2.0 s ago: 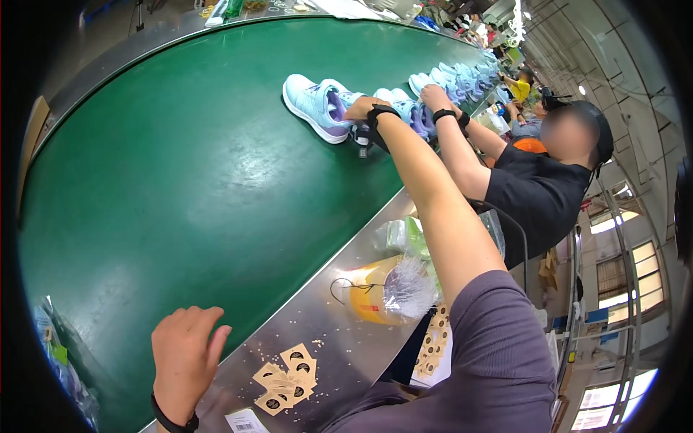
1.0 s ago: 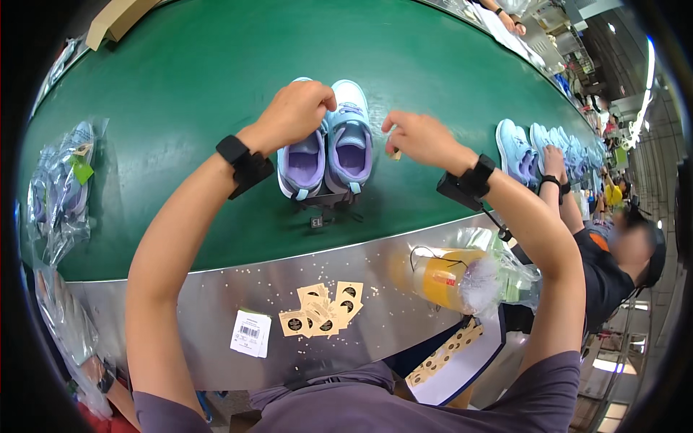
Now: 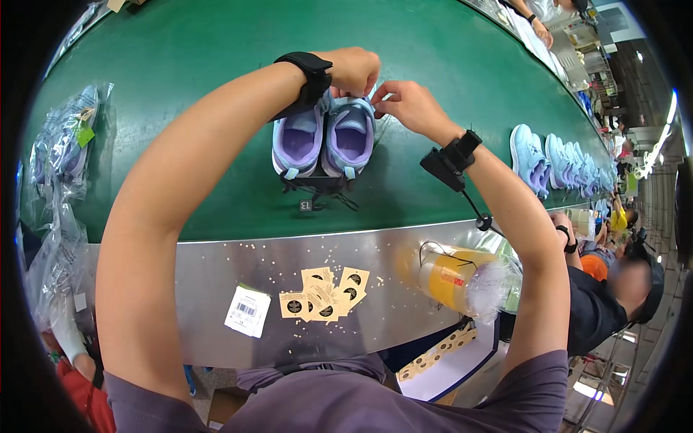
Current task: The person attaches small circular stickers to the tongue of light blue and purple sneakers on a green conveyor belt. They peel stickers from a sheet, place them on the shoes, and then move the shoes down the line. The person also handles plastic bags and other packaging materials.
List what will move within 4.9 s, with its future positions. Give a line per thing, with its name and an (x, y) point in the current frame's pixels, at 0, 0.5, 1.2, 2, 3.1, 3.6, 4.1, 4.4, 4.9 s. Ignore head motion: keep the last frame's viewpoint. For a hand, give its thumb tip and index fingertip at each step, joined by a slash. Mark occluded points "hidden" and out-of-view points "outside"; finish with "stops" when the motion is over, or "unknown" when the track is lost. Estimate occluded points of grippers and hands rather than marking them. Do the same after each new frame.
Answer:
white and green barcode tag bundle: (379, 117) (368, 113) (347, 107) (331, 110) (297, 144) stops
white and green barcode tag: (248, 311) (248, 311) (248, 311) (248, 311) (234, 306) (340, 337) (360, 331) (407, 334) (483, 307)
brown tag with round black logo: hidden hidden hidden hidden (295, 298) (362, 311) hidden hidden hidden
left hand: (351, 90)/(357, 94) (350, 87)/(353, 82) (357, 76)/(353, 63) (333, 87)/(336, 55) (229, 298)/(237, 293) (329, 340)/(326, 330) (349, 323)/(347, 312) (395, 335)/(404, 328) (473, 305)/(482, 301)
right hand: (378, 105)/(377, 103) (364, 91)/(366, 83) (369, 67)/(365, 60) (344, 95)/(347, 82) (302, 300)/(300, 290) (370, 312)/(372, 303) (413, 325)/(408, 319) (510, 274)/(511, 271) (569, 347)/(568, 342)

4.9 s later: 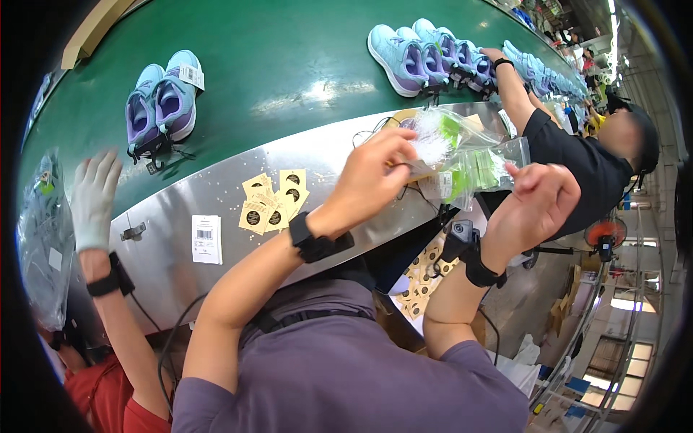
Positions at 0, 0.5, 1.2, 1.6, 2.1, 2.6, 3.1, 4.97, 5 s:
pair of light blue and purple sneakers: (405, 60) (405, 60) (405, 60) (405, 60) (405, 60) (405, 60) (212, 44) (156, 110) (156, 110)
pair of light blue and purple sneakers: (446, 52) (446, 52) (446, 52) (446, 52) (446, 52) (438, 47) (300, 39) (236, 57) (236, 57)
white and green barcode tag: (418, 168) (386, 175) (399, 166) (368, 107) (471, 69) (440, 60) (356, 87) hidden hidden
left hand: (403, 165)/(410, 158) (378, 170)/(372, 157) (389, 173)/(389, 164) (395, 175)/(404, 167) (286, 155)/(287, 141) (236, 167)/(235, 154) (270, 42)/(271, 31) (278, 16)/(283, 17) (278, 15)/(283, 16)
right hand: (548, 169)/(543, 164) (403, 174)/(410, 143) (414, 174)/(420, 149) (420, 147)/(411, 142) (471, 29)/(464, 27) (449, 68)/(458, 73) (305, 68)/(329, 73) (298, 11)/(291, 13) (297, 13)/(291, 13)

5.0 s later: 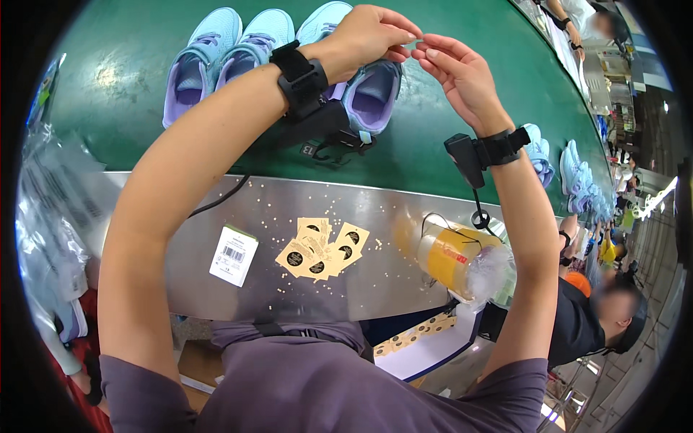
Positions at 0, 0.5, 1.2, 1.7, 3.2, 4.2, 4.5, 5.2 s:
white and green barcode tag: (234, 255) (234, 255) (234, 255) (234, 255) (282, 270) (375, 297) (375, 291) (386, 287)
brown tag with round black logo: hidden hidden hidden hidden (374, 252) (377, 289) (375, 287) (392, 278)
left hand: (411, 36)/(414, 38) (403, 45)/(399, 30) (447, 139)/(459, 120) (459, 290)/(507, 276) (272, 248)/(277, 236) (366, 280)/(364, 264) (367, 277)/(365, 263) (381, 295)/(394, 296)
right hand: (433, 46)/(423, 38) (414, 43)/(415, 34) (566, 204)/(567, 192) (506, 279)/(505, 266) (384, 261)/(386, 252) (392, 280)/(395, 279) (391, 278)/(394, 278) (405, 278)/(404, 272)

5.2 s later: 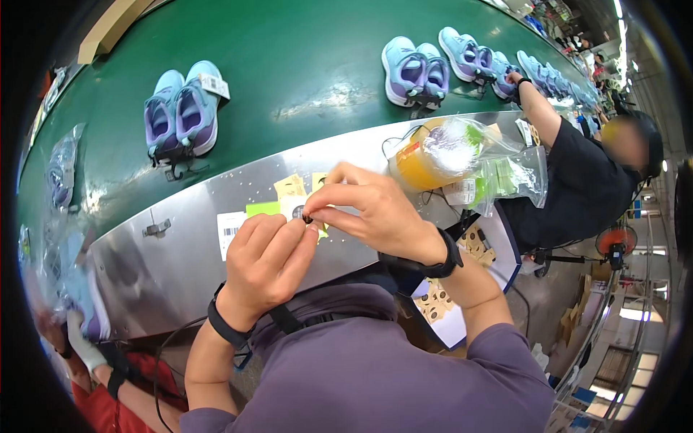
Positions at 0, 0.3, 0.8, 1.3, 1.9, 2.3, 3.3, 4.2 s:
pair of light blue and purple sneakers: (413, 73) (413, 73) (413, 73) (413, 73) (264, 95) (220, 107) stops
pair of light blue and purple sneakers: (465, 54) (465, 54) (465, 54) (459, 73) (333, 71) (284, 83) stops
white and green barcode tag: (271, 211) (401, 87) hidden hidden (357, 100) (372, 59) hidden hidden
brown tag with round black logo: (304, 214) (423, 85) hidden hidden hidden hidden hidden hidden
left hand: (307, 239)/(310, 229) (323, 214)/(330, 200) (295, 197)/(300, 185) (291, 170)/(292, 160) (337, 40)/(337, 36) (346, 55)/(342, 56) (342, 30)/(343, 32) (324, 44)/(319, 35)
right hand: (324, 211)/(319, 205) (428, 48)/(415, 46) (479, 70)/(492, 71) (478, 101)/(488, 101) (346, 76)/(352, 81) (385, 55)/(378, 53) (355, 29)/(349, 30) (326, 40)/(329, 34)

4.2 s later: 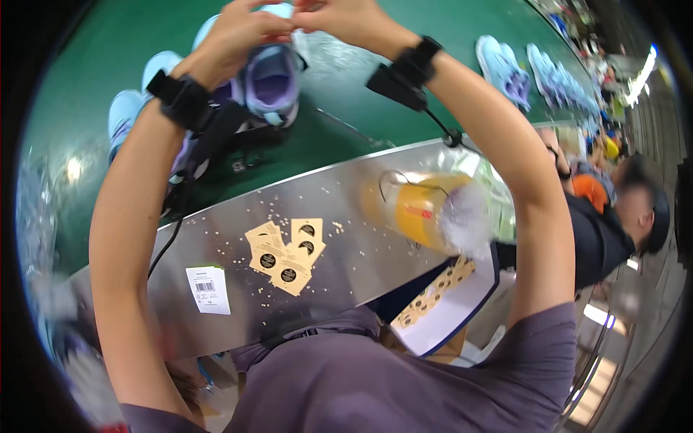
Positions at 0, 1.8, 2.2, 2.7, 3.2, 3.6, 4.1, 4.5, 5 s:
white and green barcode tag: (208, 290) (208, 290) (208, 290) (208, 290) (208, 290) (208, 290) (208, 290) (264, 237) (264, 245)
brown tag with round black logo: hidden hidden hidden hidden hidden hidden hidden (319, 214) (378, 211)
left hand: (289, 23)/(283, 5) (505, 418)/(496, 418) unknown
right hand: (292, 18)/(298, 7) (476, 209)/(479, 199) (487, 200)/(488, 188) (490, 200)/(491, 188) (487, 201)/(487, 192) (523, 237)/(524, 231) (379, 246)/(381, 237) (320, 215)/(329, 203) (390, 205)/(382, 200)

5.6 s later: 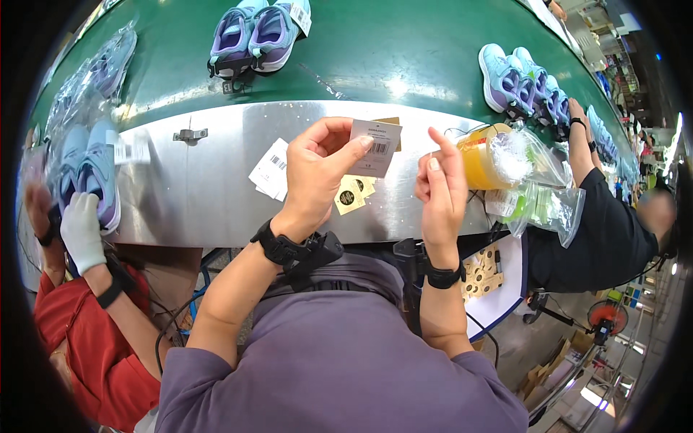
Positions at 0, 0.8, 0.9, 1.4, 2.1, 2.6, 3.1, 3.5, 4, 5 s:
pair of light blue and purple sneakers: (506, 79) (506, 79) (506, 79) (506, 79) (448, 48) (388, 24) stops
pair of light blue and purple sneakers: (534, 77) (534, 77) (534, 77) (534, 77) (534, 77) (534, 77) (506, 77) (449, 48) (436, 49) (436, 49)
white and green barcode tag: (371, 148) (375, 131) (381, 109) (539, 71) (531, 90) (527, 99) (503, 92) (478, 86) (468, 88) hidden
brown tag with round black logo: (390, 128) (403, 134) (404, 135) hidden hidden hidden hidden hidden hidden hidden
left hand: (369, 142)/(364, 128) (382, 164)/(396, 153) (395, 159)/(410, 146) (411, 132)/(422, 109) (333, 131)/(338, 114) (329, 120)/(336, 104) (319, 112)/(328, 94) (437, 58)/(442, 54) (452, 59)/(453, 61) (448, 31)/(449, 35)
right hand: (428, 159)/(425, 136) (411, 154)/(405, 141) (422, 147)/(414, 138) (557, 59)/(550, 56) (459, 63)/(470, 73) (534, 96)/(541, 101) (509, 87)/(515, 95) (478, 66)/(468, 64) (470, 69)/(469, 68) (473, 41)/(463, 40)

